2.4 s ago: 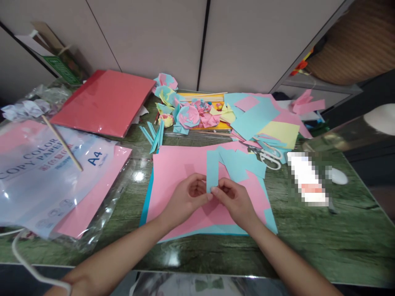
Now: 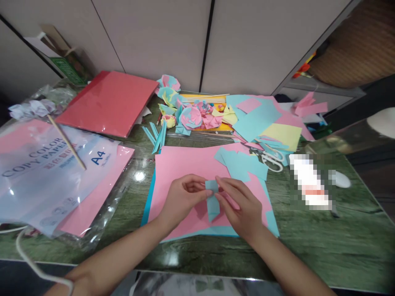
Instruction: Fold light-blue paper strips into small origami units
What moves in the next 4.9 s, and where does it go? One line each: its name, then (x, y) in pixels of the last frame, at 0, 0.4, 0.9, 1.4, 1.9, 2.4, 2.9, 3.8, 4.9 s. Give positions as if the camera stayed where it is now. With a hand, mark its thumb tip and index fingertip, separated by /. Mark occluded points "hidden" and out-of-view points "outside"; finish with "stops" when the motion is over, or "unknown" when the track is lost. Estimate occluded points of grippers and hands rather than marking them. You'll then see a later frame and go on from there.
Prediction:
light-blue folded paper strip: (212, 201) (212, 202) (214, 203) (216, 204) (216, 209) (216, 208) (216, 210) (216, 211) (215, 213)
left hand: (212, 192)/(206, 184) (208, 186)/(209, 188) (207, 184)/(209, 187) (211, 186)/(212, 190) (213, 188)/(213, 194) (213, 190)/(210, 194) (212, 189)/(211, 193) (209, 188)/(209, 195) (209, 193)/(207, 198)
right hand: (222, 196)/(218, 178) (223, 194)/(214, 185) (221, 200)/(210, 190) (221, 190)/(223, 189) (215, 192)/(220, 196) (215, 192)/(221, 196) (215, 194)/(217, 199) stops

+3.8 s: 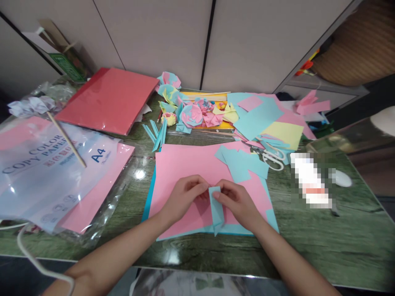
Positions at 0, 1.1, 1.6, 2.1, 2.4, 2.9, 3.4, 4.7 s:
light-blue folded paper strip: (217, 209) (215, 211) (218, 212) (227, 175) (229, 175) (229, 173) (227, 173) (223, 173)
left hand: (209, 186)/(210, 193) (209, 191)/(208, 196) (210, 188)/(207, 193) (212, 194)/(215, 189) (216, 200)/(216, 195) (215, 192)/(207, 186) (216, 191)/(208, 186) (214, 189)/(212, 182)
right hand: (214, 192)/(217, 198) (214, 194)/(217, 199) (216, 191)/(224, 199) (228, 194)/(223, 191) (225, 194)/(222, 191) (222, 189)/(224, 188) (221, 185)/(233, 181) (217, 185)/(221, 192)

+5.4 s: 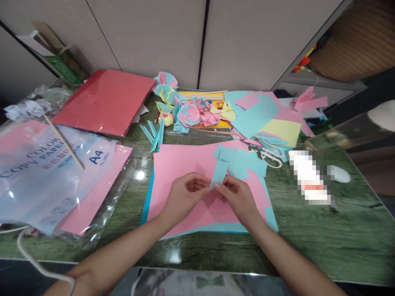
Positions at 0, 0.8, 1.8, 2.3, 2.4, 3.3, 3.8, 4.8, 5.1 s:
light-blue folded paper strip: (220, 171) (218, 173) (217, 171) (217, 171) (217, 171) (212, 172) (218, 173) (219, 173) (214, 170)
right hand: (215, 183)/(220, 191) (215, 184)/(220, 193) (212, 187)/(220, 194) (215, 186)/(222, 195) (216, 186)/(224, 195) (215, 185)/(220, 194) (214, 187)/(219, 194) (213, 186)/(219, 193) (226, 177)/(221, 167)

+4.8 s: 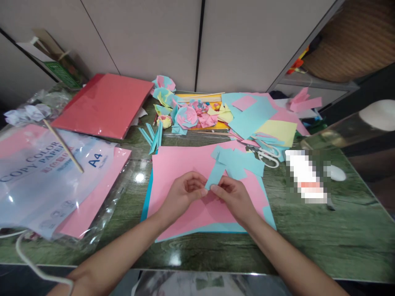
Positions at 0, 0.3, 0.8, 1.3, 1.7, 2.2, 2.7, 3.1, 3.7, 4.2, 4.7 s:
light-blue folded paper strip: (216, 173) (211, 170) (212, 182) (210, 179) (213, 176) (213, 176) (213, 176) (214, 177) (213, 176) (212, 180) (208, 186)
left hand: (209, 192)/(205, 183) (203, 190)/(204, 180) (194, 195)/(204, 186) (197, 183)/(199, 173) (201, 183)/(201, 178) (203, 184)/(202, 177) (204, 185)/(203, 178) (203, 184)/(204, 181) (199, 180)/(200, 181) (200, 183)/(200, 184) (193, 191)/(197, 192)
right hand: (211, 187)/(217, 193) (223, 177)/(218, 167) (232, 176)/(228, 165) (229, 178)/(225, 176) (231, 176)/(227, 175) (231, 176)/(226, 174) (231, 176)/(228, 175) (231, 177)/(228, 176) (228, 182)/(226, 178) (227, 182)/(226, 181) (220, 187)/(217, 187)

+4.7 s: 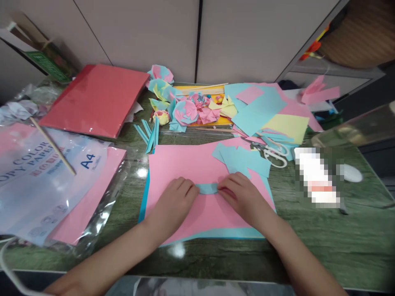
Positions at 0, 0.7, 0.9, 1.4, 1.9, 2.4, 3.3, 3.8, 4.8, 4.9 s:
left hand: (192, 195)/(196, 195) (192, 189)/(196, 189) (192, 189)/(196, 187) (193, 188)/(194, 189) (193, 187)/(193, 188) (192, 187)/(190, 188) (195, 200)/(205, 192) (206, 211)/(211, 192) (208, 212)/(206, 193) (204, 205)/(205, 194)

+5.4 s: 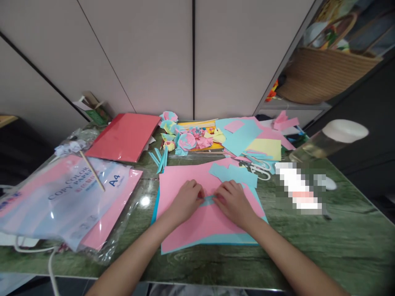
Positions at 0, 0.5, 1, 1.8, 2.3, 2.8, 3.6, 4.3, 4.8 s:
left hand: (202, 199)/(204, 198) (210, 194)/(209, 192) (197, 205)/(202, 205) (199, 202)/(202, 204) (199, 199)/(203, 200) (199, 198)/(203, 198) (201, 198)/(202, 198) (200, 198)/(199, 200) (200, 197)/(198, 199)

